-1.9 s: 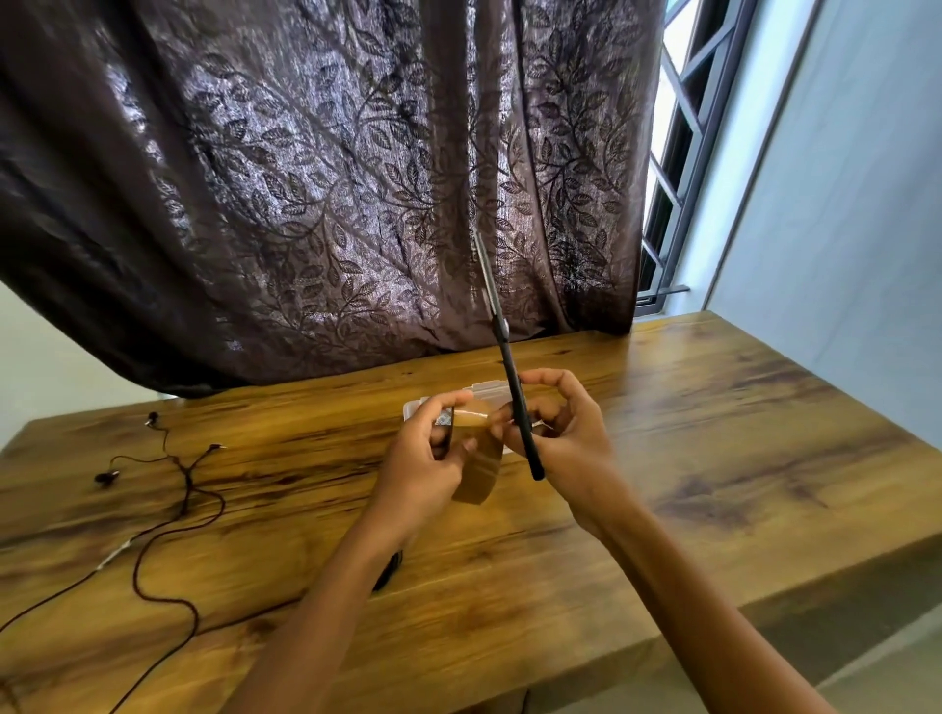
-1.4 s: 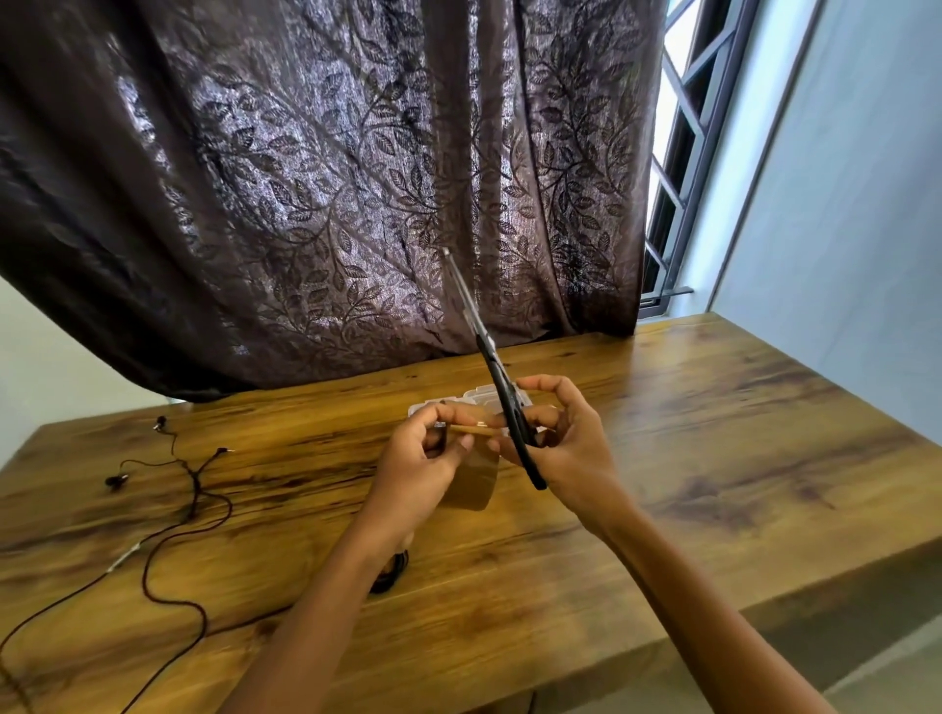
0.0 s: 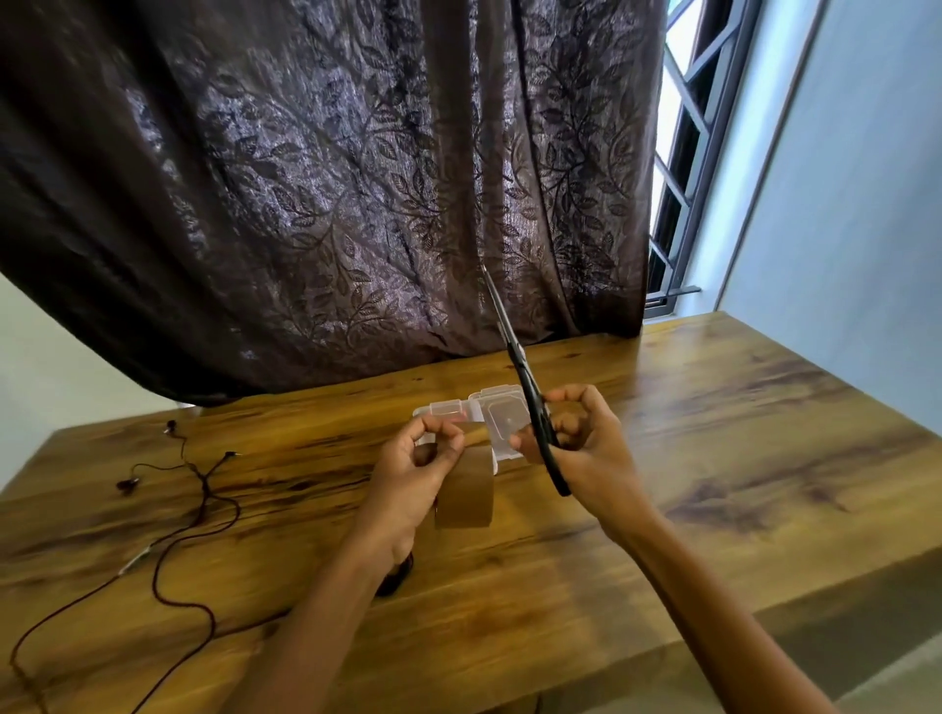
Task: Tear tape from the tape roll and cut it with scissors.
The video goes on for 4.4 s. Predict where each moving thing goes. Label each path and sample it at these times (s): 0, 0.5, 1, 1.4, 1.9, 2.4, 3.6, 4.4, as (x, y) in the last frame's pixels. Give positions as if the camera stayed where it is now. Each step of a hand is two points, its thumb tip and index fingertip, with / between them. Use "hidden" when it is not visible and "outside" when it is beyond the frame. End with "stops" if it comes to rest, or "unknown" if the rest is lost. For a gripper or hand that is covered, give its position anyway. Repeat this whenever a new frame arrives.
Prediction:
brown packing tape roll: (465, 483) (479, 461) (488, 450) (488, 466) (475, 444) (474, 458) (428, 420) (421, 440)
left hand: (464, 432)/(465, 432) (452, 424)/(457, 411) (480, 439)/(470, 398) (462, 420)/(466, 416) (442, 369)/(447, 372) (453, 379)/(461, 360) (421, 333)/(422, 308) (423, 353)/(432, 326)
right hand: (509, 444)/(540, 401) (490, 459)/(519, 412) (504, 448)/(531, 410) (504, 456)/(530, 416) (500, 447)/(527, 404) (499, 457)/(520, 418) (565, 474)/(559, 388) (552, 454)/(534, 382)

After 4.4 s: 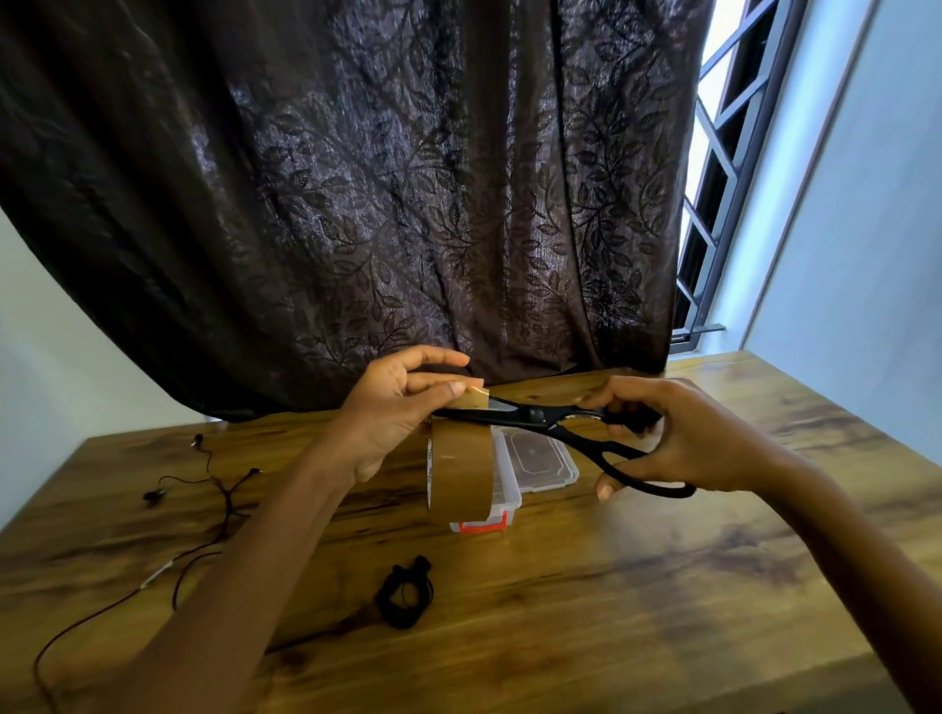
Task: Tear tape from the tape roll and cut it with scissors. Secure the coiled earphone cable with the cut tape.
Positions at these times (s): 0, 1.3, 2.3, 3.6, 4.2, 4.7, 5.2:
black-handled scissors: (553, 421) (560, 456) (624, 529) (618, 543) stops
brown packing tape roll: (459, 471) (465, 465) (488, 498) (530, 510) (566, 551) stops
small strip of brown tape: hidden (440, 380) (469, 414) (462, 429) (469, 445) (483, 470) (474, 476)
left hand: (464, 384)/(474, 358) (436, 372)/(434, 354) (464, 402)/(449, 376) (457, 422)/(448, 406) (459, 442)/(464, 440) (476, 460)/(479, 459) (463, 472)/(468, 470)
right hand: (594, 494)/(575, 420) (577, 505)/(587, 453) (621, 551)/(633, 556) (536, 541)/(537, 521) (548, 576)/(549, 552) (495, 475)/(493, 457) (481, 477)/(489, 454)

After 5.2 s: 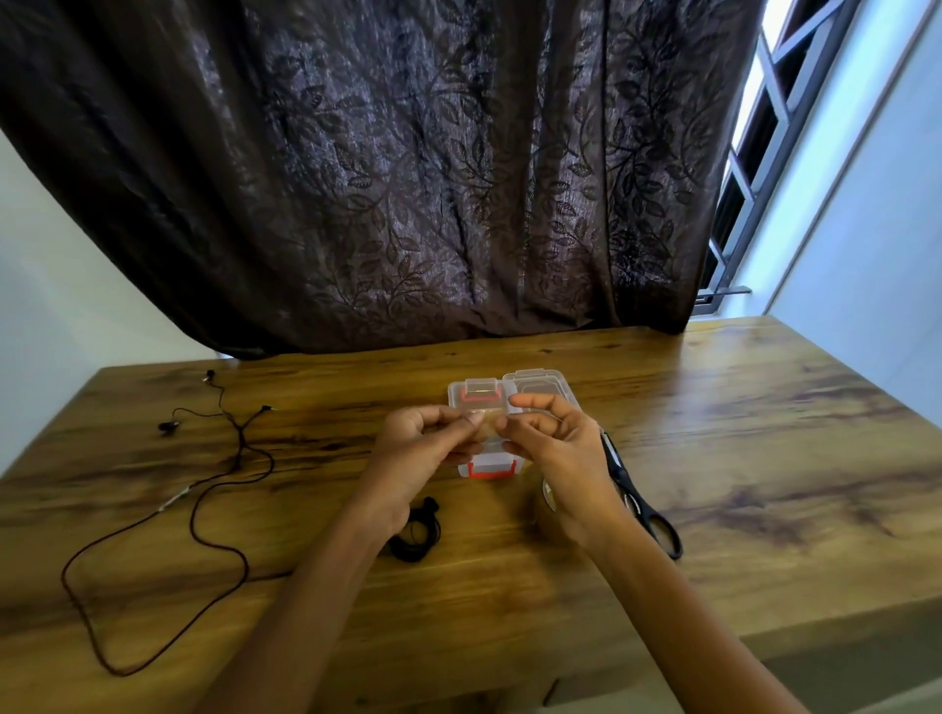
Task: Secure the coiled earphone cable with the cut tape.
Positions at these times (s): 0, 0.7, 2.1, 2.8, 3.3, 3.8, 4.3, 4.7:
small strip of brown tape: (490, 421) (453, 459) (452, 493) (541, 355) (612, 313) (621, 308) (597, 309) (570, 321)
coiled black earphones: (414, 531) (414, 530) (423, 528) (484, 430) (541, 394) (551, 380) (541, 365) (537, 360)
left hand: (480, 416)/(483, 415) (418, 502)/(383, 509) (421, 513)/(425, 494) (491, 411)/(494, 393) (542, 374)/(561, 374) (550, 352)/(560, 373) (540, 327)/(547, 350) (549, 316)/(567, 335)
right hand: (498, 422)/(507, 400) (468, 464)/(449, 486) (462, 497)/(442, 508) (551, 370)/(507, 398) (615, 327)/(584, 320) (626, 325)/(572, 336) (623, 308)/(614, 314) (571, 332)/(580, 340)

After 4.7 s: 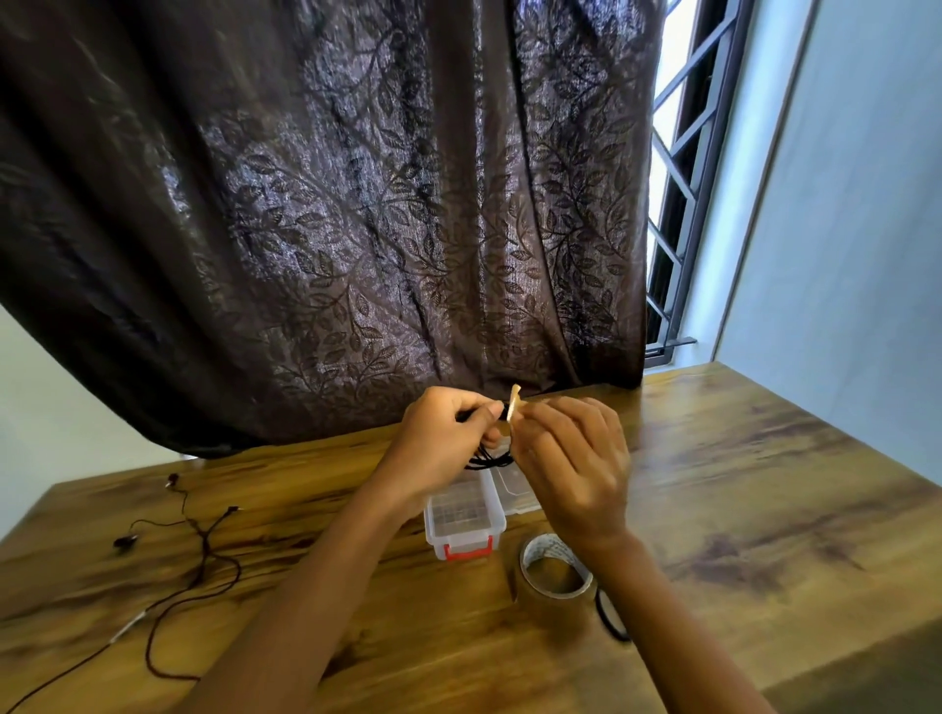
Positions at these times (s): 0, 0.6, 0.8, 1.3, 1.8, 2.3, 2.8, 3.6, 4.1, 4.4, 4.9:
small strip of brown tape: (514, 402) (506, 407) (501, 411) (510, 425) (494, 405) (493, 403) (495, 411) (492, 428) (493, 439) (479, 437) (414, 501)
coiled black earphones: (487, 442) (485, 451) (488, 448) (497, 456) (489, 442) (489, 448) (485, 451) (489, 450) (484, 464) (468, 466) (405, 529)
left hand: (496, 398)/(515, 413) (491, 402)/(505, 433) (487, 400)/(505, 433) (495, 413)/(514, 432) (480, 398)/(494, 431) (483, 409)/(506, 433) (485, 415)/(501, 428) (484, 424)/(496, 422) (479, 432)/(488, 436) (464, 433)/(478, 434) (393, 496)/(397, 493)
right hand: (516, 412)/(525, 418) (499, 443)/(507, 421) (520, 418)/(518, 394) (518, 423)/(518, 419) (490, 429)/(517, 408) (494, 422)/(519, 417) (491, 428)/(515, 424) (501, 430)/(487, 413) (486, 450)/(479, 459) (488, 437)/(459, 458) (422, 508)/(423, 503)

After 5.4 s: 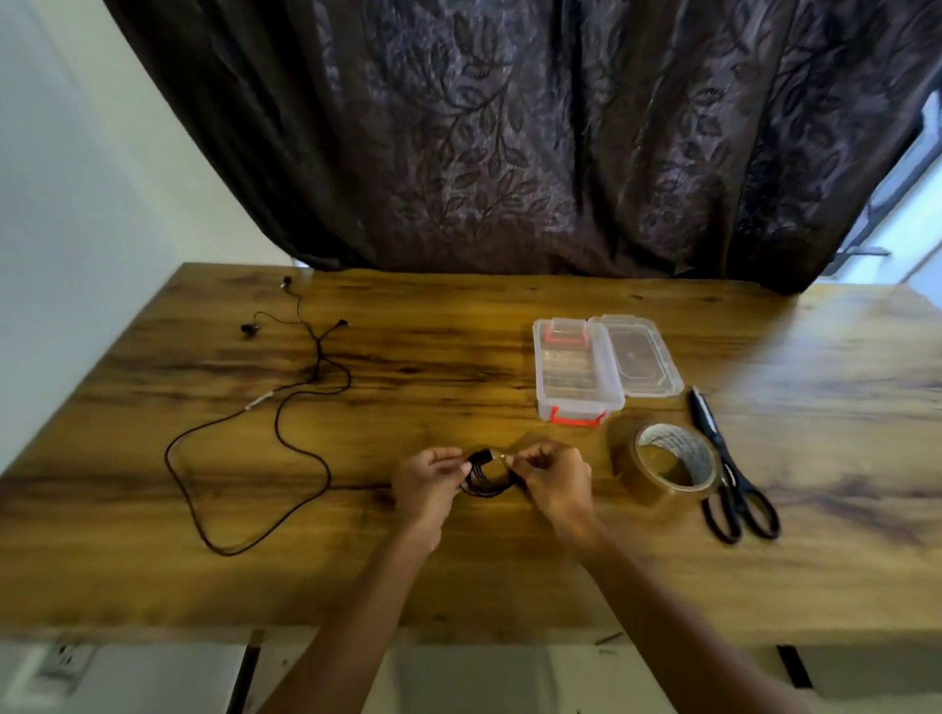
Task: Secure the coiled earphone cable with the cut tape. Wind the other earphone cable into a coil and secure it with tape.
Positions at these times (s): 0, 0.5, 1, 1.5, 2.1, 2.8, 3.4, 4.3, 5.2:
black earphones with silver remote: (284, 400) (284, 400) (284, 400) (312, 395) (326, 394) (709, 362) (708, 254) (806, 124) (680, 108)
left hand: (466, 470)/(459, 456) (448, 445)/(445, 438) (300, 374)/(306, 372) (270, 383)/(274, 381) (338, 308)/(337, 265) (674, 113)/(719, 109) outside (765, 34)/(856, 5) outside
right hand: (509, 456)/(512, 456) (499, 443)/(504, 445) (357, 366)/(357, 367) (336, 354)/(342, 360) (370, 307)/(361, 314) (747, 133)/(722, 167) (696, 193)/(678, 242) outside (654, 193)/(626, 206)

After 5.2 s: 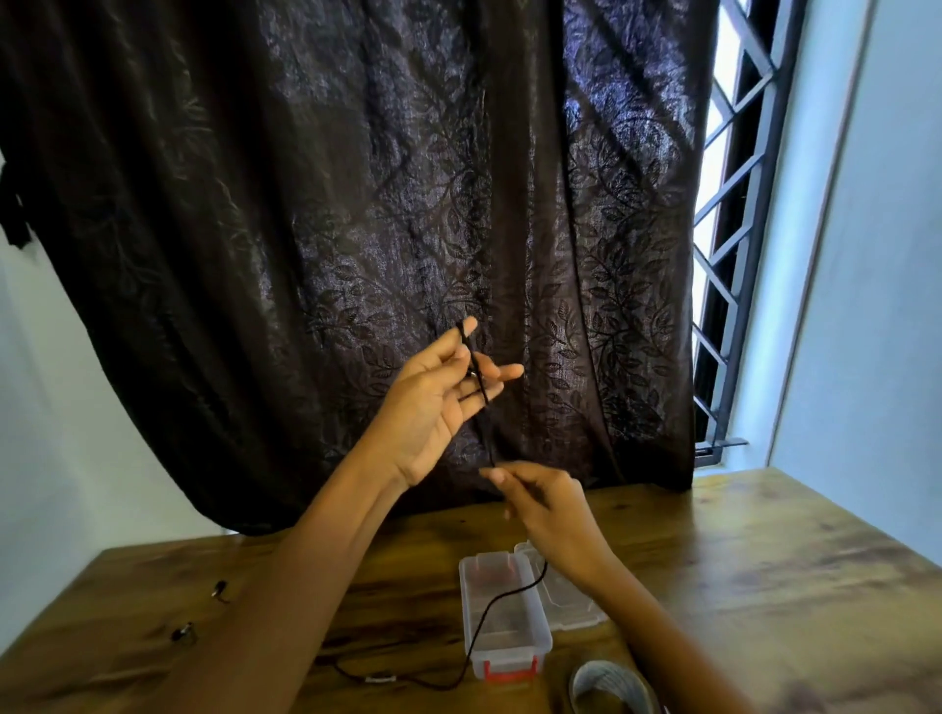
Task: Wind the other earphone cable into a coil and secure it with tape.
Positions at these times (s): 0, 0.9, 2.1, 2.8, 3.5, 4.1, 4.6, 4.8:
black earphones with silver remote: (486, 427) (507, 408) (471, 414) (481, 408) (445, 389) (463, 412) (494, 419) (485, 416)
left hand: (467, 351)/(481, 315) (492, 389)/(535, 392) (469, 396)/(475, 357) (470, 380)/(519, 376) (431, 360)/(440, 324) (464, 402)/(488, 379) (490, 396)/(538, 402) (476, 384)/(520, 377)
right hand: (494, 471)/(480, 478) (518, 351)/(521, 346) (497, 429)/(488, 424) (510, 358)/(500, 375) (478, 490)/(460, 449) (482, 383)/(484, 366) (515, 370)/(520, 360) (507, 404)/(499, 406)

